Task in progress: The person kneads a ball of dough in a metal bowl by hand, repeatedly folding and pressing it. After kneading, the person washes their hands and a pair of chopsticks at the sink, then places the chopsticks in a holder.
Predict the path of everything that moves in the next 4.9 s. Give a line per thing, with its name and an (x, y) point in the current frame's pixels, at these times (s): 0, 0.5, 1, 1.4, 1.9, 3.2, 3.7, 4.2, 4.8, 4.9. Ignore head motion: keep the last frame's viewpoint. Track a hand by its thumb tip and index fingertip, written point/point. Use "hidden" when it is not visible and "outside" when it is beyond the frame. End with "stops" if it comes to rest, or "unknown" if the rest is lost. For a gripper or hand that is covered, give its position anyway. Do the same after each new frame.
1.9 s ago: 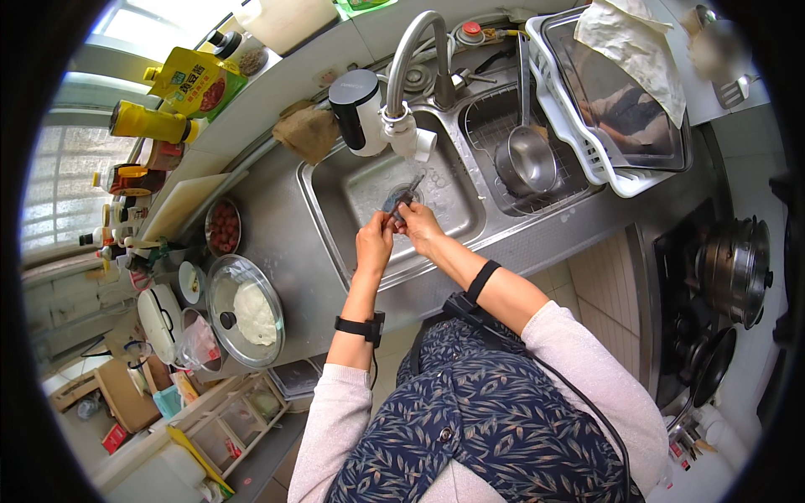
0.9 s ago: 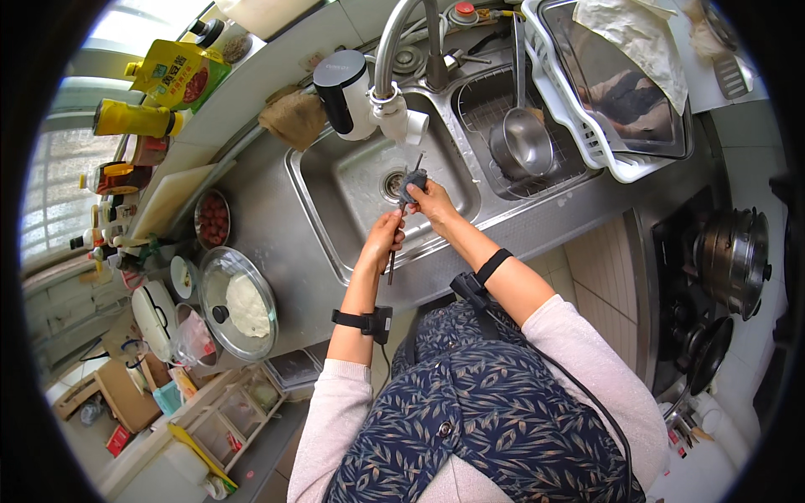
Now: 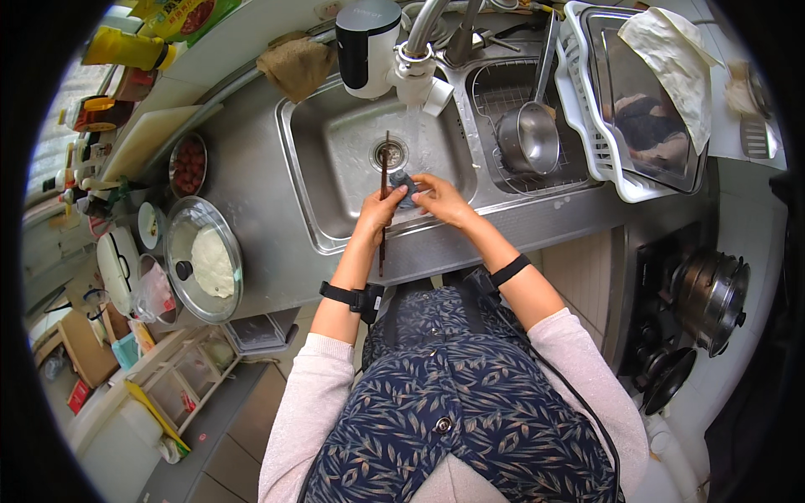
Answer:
dark brown chopsticks: (384, 201) (365, 208) (347, 229) (333, 269) (283, 380) (340, 227) (381, 169) (388, 158) (379, 170) (379, 169)
blue-gray scouring pad: (402, 189) (379, 186) (355, 204) (337, 246) (269, 366) (353, 216) (398, 158) (412, 130) stops
left hand: (405, 187)/(401, 198) (382, 187)/(372, 200) (357, 206)/(352, 222) (341, 247)/(339, 260) (270, 367)/(280, 374) (348, 239)/(354, 235) (383, 178)/(387, 178) (388, 162)/(391, 160) (383, 170)/(386, 171) (382, 169)/(385, 169)
right hand: (416, 194)/(417, 181) (472, 170)/(478, 163) (423, 174)/(422, 171) (383, 201)/(378, 205) (257, 331)/(266, 331) (356, 206)/(346, 205) (412, 139)/(395, 146) (429, 116)/(414, 117) (416, 122)/(404, 124) (423, 119)/(410, 120)

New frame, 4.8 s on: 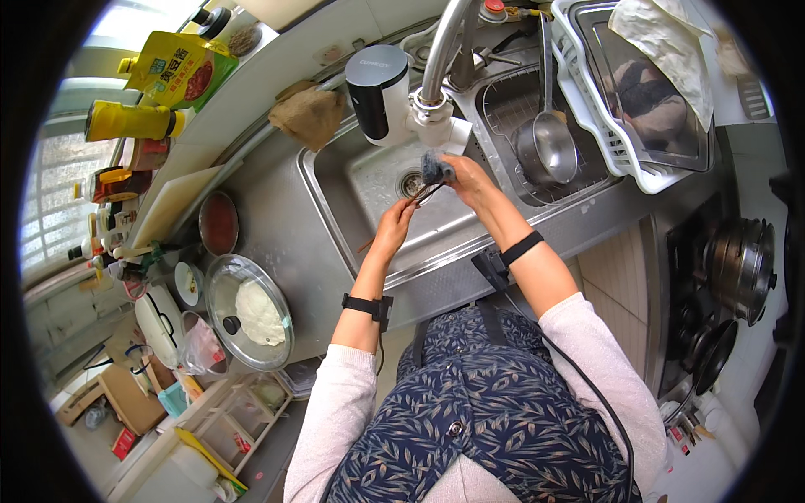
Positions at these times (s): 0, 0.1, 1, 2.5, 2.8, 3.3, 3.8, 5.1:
dark brown chopsticks: (409, 205) (409, 204) (406, 199) (414, 205) (416, 207) (411, 213) (472, 150) (435, 166)
blue-gray scouring pad: (435, 167) (434, 166) (457, 148) (416, 186) (419, 191) (418, 189) (467, 157) (477, 175)
left hand: (413, 205)/(416, 205) (411, 205)/(414, 203) (410, 197)/(412, 199) (413, 207)/(422, 216) (411, 209)/(420, 219) (411, 223)/(406, 230) (440, 193)/(443, 176) (419, 156)/(426, 153)
right hand: (436, 154)/(425, 158) (443, 150)/(430, 152) (461, 139)/(449, 142) (411, 173)/(400, 181) (415, 179)/(406, 179) (420, 181)/(410, 188) (462, 158)/(455, 159) (472, 182)/(468, 184)

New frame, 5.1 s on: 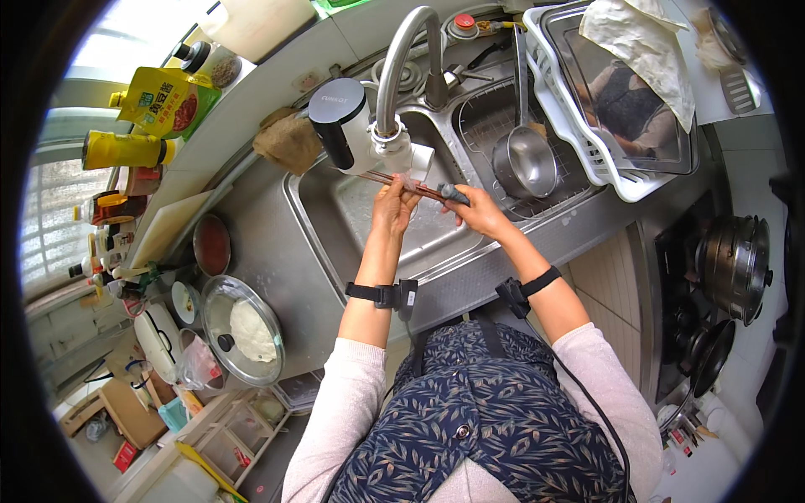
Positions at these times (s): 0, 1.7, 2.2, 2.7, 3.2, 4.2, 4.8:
dark brown chopsticks: (413, 187) (422, 186) (443, 209) (585, 309) (604, 445) (700, 448) (704, 426)
blue-gray scouring pad: (454, 194) (529, 159) stops
left hand: (397, 177)/(405, 173) (378, 225)/(381, 228) (414, 217)/(393, 198) (545, 282)/(552, 252) (599, 426)/(608, 416) (665, 451)/(677, 444) (671, 437)/(684, 428)
right hand: (447, 202)/(444, 203) (423, 172)/(421, 173) (445, 207)/(448, 200) (592, 311)/(591, 306) (606, 446)/(605, 444) (701, 448)/(700, 448) (707, 425)/(709, 427)

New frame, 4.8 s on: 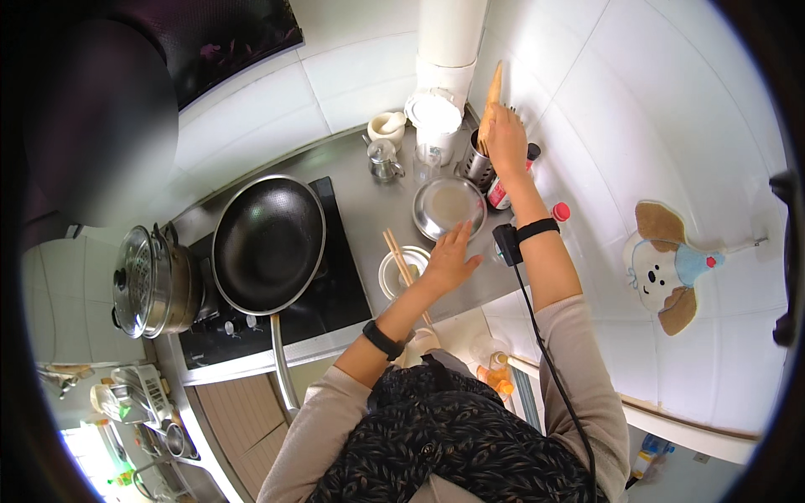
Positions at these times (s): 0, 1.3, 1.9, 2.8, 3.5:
small white bowl: (406, 273) (386, 339) (289, 492) outside (235, 489)
light wooden chopsticks: (406, 273) (382, 336) (287, 490) outside outside
metal spoon: (405, 279) (388, 358) (313, 499) outside (245, 493)
left hand: (478, 259)/(467, 221) (370, 355)/(366, 347) outside/(295, 500) outside outside
right hand: (485, 128)/(493, 115) (406, 329)/(401, 319) (287, 477)/(288, 473) outside/(228, 502) (231, 482)/(233, 483)

